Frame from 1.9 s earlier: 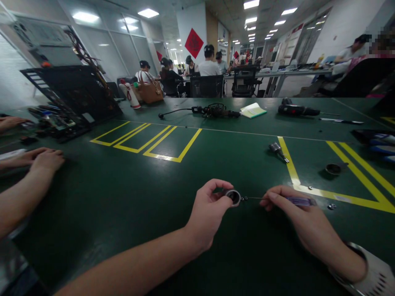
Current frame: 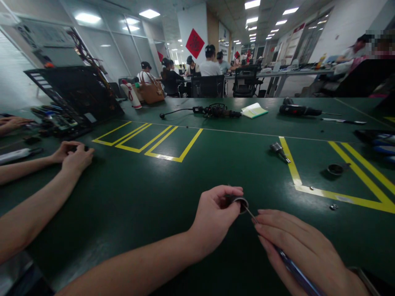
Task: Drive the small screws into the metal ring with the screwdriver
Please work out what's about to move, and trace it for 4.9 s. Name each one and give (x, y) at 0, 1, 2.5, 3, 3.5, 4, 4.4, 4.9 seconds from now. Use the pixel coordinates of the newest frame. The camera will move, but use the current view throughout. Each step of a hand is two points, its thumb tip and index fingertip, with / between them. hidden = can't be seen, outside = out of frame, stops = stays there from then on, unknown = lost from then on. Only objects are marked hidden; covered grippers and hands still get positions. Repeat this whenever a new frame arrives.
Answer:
purple-handled screwdriver: (281, 252) (285, 203) (286, 233) (287, 243) (287, 220) (272, 230) (266, 228) (267, 229)
metal ring housing with shaft: (239, 204) (234, 191) (239, 202) (237, 204) (221, 181) (223, 194) (225, 199) (226, 197)
left hand: (244, 204)/(245, 197) (235, 196)/(231, 176) (240, 201)/(245, 191) (238, 199)/(244, 192) (228, 189)/(225, 178) (238, 197)/(229, 197) (240, 199)/(231, 203) (238, 195)/(230, 200)
right hand: (272, 240)/(252, 234) (267, 193)/(262, 202) (265, 231)/(256, 218) (264, 235)/(254, 223) (269, 212)/(268, 222) (264, 232)/(252, 223) (255, 224)/(243, 222) (255, 224)/(244, 222)

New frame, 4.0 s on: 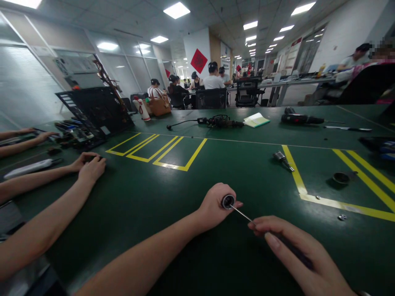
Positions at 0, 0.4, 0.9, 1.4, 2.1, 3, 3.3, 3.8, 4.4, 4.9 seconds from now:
purple-handled screwdriver: (275, 237) (270, 235) (271, 236) (270, 229) (272, 214) (280, 213) (281, 213) (289, 226) (286, 214) (281, 210)
metal ring housing with shaft: (228, 201) (229, 207) (230, 205) (230, 206) (236, 198) (241, 199) (240, 196) (244, 203) stops
left hand: (242, 205)/(233, 205) (244, 206)/(235, 210) (242, 203)/(234, 207) (244, 206)/(235, 209) (250, 201)/(240, 202) (242, 195)/(243, 198) (243, 193)/(241, 196) (253, 209)/(248, 206) (248, 206)/(249, 206) (248, 205)/(248, 206)
right hand: (267, 238)/(255, 230) (258, 231)/(247, 229) (259, 230)/(248, 229) (264, 223)/(252, 224) (269, 203)/(260, 209) (271, 204)/(262, 212) (275, 204)/(267, 214) (272, 217)/(272, 231) (272, 203)/(269, 218) (276, 195)/(271, 210)

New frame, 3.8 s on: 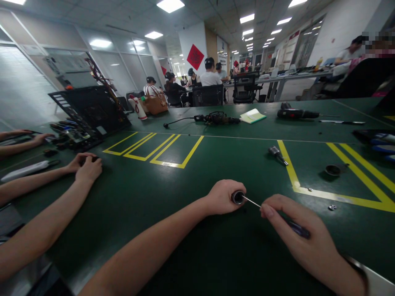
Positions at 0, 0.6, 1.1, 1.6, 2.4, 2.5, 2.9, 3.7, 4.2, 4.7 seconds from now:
purple-handled screwdriver: (278, 217) (276, 206) (271, 202) (271, 204) (270, 202) (270, 202) (272, 206) (274, 204) (272, 206) (270, 202)
left hand: (247, 203)/(243, 200) (242, 200)/(243, 200) (242, 199)/(242, 200) (241, 201)/(242, 201) (242, 201)/(241, 201) (242, 201)/(242, 201) (241, 200)/(242, 200) (240, 197)/(240, 198) stops
right hand: (262, 209)/(262, 222) (263, 196)/(261, 210) (267, 188)/(262, 203) (266, 191)/(262, 205) (267, 189)/(263, 203) (267, 190)/(262, 203) (262, 197)/(260, 212) (267, 194)/(264, 211) (263, 197)/(261, 212) (267, 188)/(262, 201)

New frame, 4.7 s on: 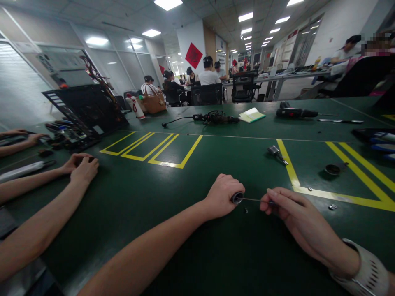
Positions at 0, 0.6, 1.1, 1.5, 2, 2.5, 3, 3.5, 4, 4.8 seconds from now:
purple-handled screwdriver: (272, 203) (274, 205) (281, 206) (281, 208) (283, 207) (282, 206) (272, 218) (274, 214) (273, 201) (273, 205)
metal ring housing with shaft: (237, 197) (239, 200) (238, 199) (237, 193) (240, 199) (235, 188) (238, 197) stops
left hand: (240, 196)/(240, 199) (241, 196)/(240, 200) (239, 194)/(239, 198) (237, 193)/(239, 190) (250, 206)/(243, 197) (246, 197)/(242, 190) (242, 199)/(240, 199) (245, 199)/(240, 196) (248, 202)/(241, 198) (245, 200)/(241, 199)
right hand: (267, 189)/(263, 202) (268, 191)/(264, 205) (271, 193)/(272, 210) (270, 193)/(273, 212) (272, 190)/(275, 208) (278, 195)/(272, 208) (259, 213)/(258, 225) (262, 210)/(258, 219) (272, 187)/(265, 200) (266, 192)/(262, 205)

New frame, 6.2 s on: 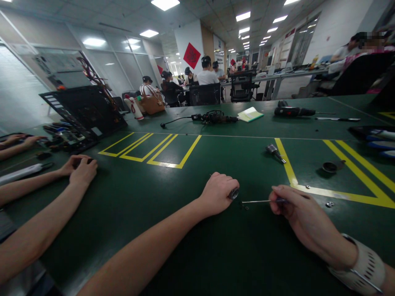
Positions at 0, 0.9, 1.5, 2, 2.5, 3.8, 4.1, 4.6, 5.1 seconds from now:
purple-handled screwdriver: (278, 201) (267, 202) (239, 202) (225, 204) (246, 220) hidden (312, 247) (336, 214) (331, 212)
metal ring housing with shaft: (234, 193) (229, 200) (218, 210) (210, 212) (233, 229) hidden (319, 260) (337, 216) (334, 216)
left hand: (234, 194)/(236, 193) (237, 220)/(236, 199) (215, 161)/(216, 174) (216, 165)/(222, 168) (213, 161)/(220, 166) (310, 200)/(323, 197) (283, 201)/(294, 198) (247, 218)/(261, 211) (241, 194)/(253, 189)
right hand: (272, 185)/(273, 200) (252, 205)/(250, 199) (229, 220)/(227, 206) (219, 219)/(210, 199) (243, 235)/(232, 218) unknown

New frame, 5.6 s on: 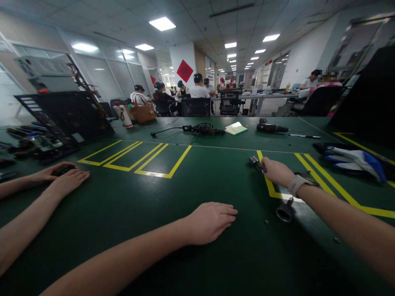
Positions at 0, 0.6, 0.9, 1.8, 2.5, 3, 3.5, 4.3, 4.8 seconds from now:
purple-handled screwdriver: (263, 166) (246, 205) (254, 210) (270, 221) (249, 217) (250, 222) (252, 218) (260, 224) (243, 263)
metal ring housing with shaft: (256, 163) (230, 213) (232, 216) (205, 209) (205, 211) (220, 224) (211, 217) (207, 215) (208, 225)
left hand: (229, 227)/(239, 223) (223, 235)/(222, 205) (236, 228)/(238, 211) (211, 215)/(212, 197) (206, 216)/(209, 200) (223, 233)/(223, 210) (215, 224)/(217, 205) (210, 222)/(212, 203) (215, 228)/(216, 212)
right hand: (259, 170)/(257, 166) (248, 212)/(242, 214) (250, 215)/(248, 219) (260, 216)/(253, 222) (239, 210)/(236, 220) (239, 218)/(240, 233) (244, 211)/(242, 223) (251, 221)/(244, 229) (233, 258)/(219, 255)

